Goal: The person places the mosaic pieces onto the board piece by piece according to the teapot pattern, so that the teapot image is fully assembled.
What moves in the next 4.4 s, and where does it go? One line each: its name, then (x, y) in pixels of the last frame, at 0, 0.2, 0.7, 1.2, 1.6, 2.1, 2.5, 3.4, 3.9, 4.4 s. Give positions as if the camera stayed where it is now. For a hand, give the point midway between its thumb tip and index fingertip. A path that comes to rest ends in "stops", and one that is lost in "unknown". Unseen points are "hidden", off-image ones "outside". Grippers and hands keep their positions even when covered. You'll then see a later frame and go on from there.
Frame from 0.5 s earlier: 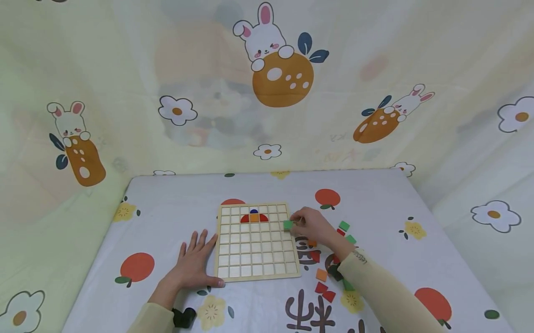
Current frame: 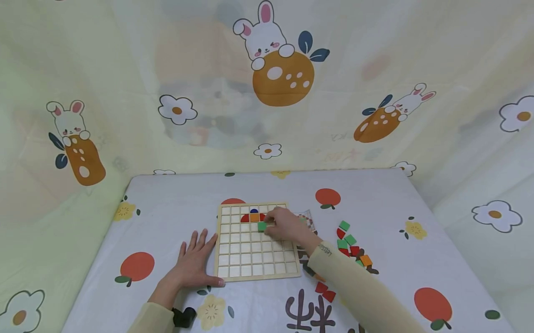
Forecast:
green square tile: (262, 227) (255, 227) (249, 227) stops
right hand: (274, 226) (267, 226) (261, 227) (259, 227) (259, 225) (258, 224) (261, 214) (295, 204) (342, 214) (352, 223)

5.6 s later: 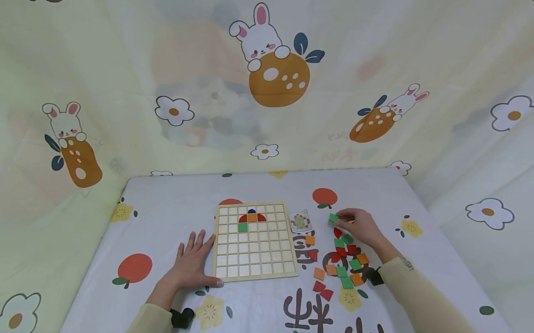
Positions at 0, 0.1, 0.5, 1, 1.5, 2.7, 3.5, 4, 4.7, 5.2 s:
green square tile: (334, 218) (327, 217) (299, 215) (274, 221) (258, 225) (254, 227) stops
right hand: (341, 218) (335, 217) (310, 215) (284, 220) (269, 224) (267, 224) (271, 220) (304, 214) (357, 234) (355, 236)

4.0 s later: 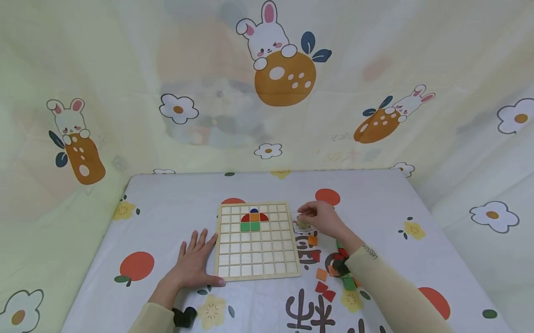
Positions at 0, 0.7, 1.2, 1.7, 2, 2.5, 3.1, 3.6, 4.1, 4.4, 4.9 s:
green square tile: (351, 240) (351, 240) (350, 240) (338, 231) (307, 222) (276, 222) (268, 225) stops
right hand: (307, 214) (360, 235) (358, 237) (346, 229) (317, 221) (286, 220) (278, 222) stops

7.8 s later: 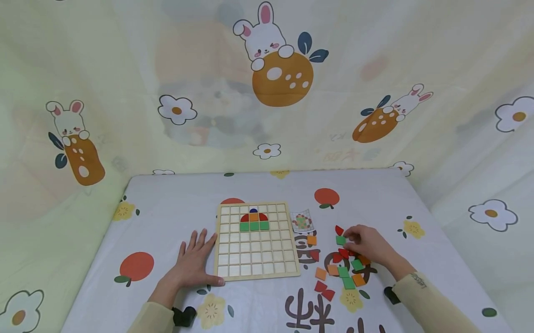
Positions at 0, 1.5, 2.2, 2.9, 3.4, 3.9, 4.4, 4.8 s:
green square tile: (341, 240) (271, 232) (259, 236) stops
right hand: (348, 240) (282, 232) (270, 233) (266, 235) (266, 235) (272, 229) (309, 223) (345, 229)

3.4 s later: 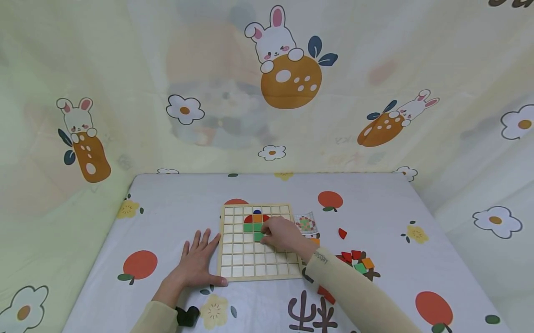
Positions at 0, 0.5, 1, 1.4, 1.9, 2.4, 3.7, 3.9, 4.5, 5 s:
right hand: (270, 236) (276, 230) (313, 225) (349, 232) (364, 242) (368, 254) (368, 266) (368, 266) (376, 260) (377, 256)

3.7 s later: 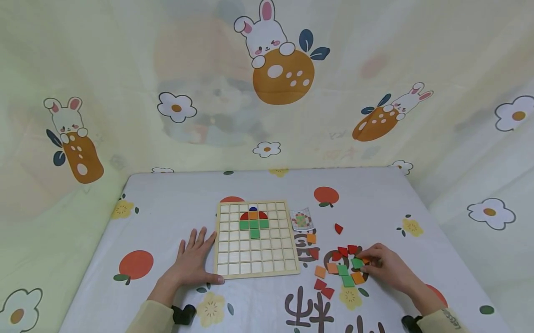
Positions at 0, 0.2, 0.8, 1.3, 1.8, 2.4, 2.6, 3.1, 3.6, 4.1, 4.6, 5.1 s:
orange square tile: (365, 260) (366, 260) (366, 257) (366, 253) (331, 240) (279, 235) (266, 234) (249, 234) (245, 234) stops
right hand: (364, 260) (364, 260) (372, 255) (373, 251) (339, 237) (288, 233) (276, 232) (260, 232) (256, 234) (254, 234) (258, 230) (297, 222)

